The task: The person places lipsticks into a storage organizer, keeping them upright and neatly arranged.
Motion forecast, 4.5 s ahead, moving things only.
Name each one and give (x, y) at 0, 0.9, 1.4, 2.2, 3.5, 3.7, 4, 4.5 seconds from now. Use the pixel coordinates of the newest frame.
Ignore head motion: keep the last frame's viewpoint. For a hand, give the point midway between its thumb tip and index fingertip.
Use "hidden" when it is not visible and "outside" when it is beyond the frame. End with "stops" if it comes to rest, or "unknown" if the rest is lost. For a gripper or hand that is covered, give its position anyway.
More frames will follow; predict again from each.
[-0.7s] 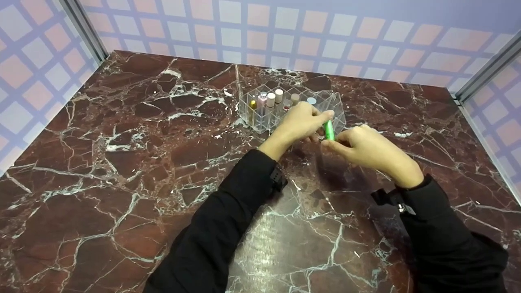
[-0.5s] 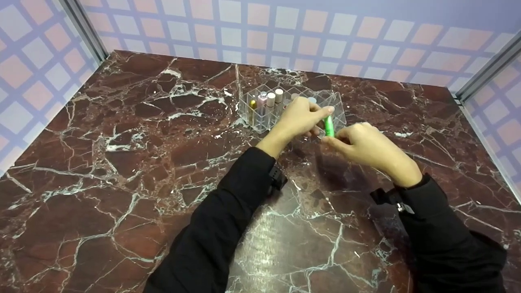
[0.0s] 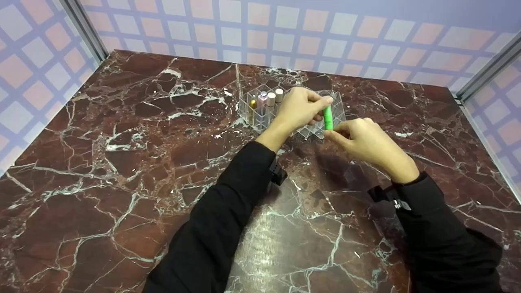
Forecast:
green lipstick tube: (328, 118) (331, 102) (334, 97) (338, 91) (331, 97) stops
left hand: (327, 101) (333, 92) (339, 84) (338, 89) (331, 94) stops
right hand: (326, 136) (327, 124) (342, 121) stops

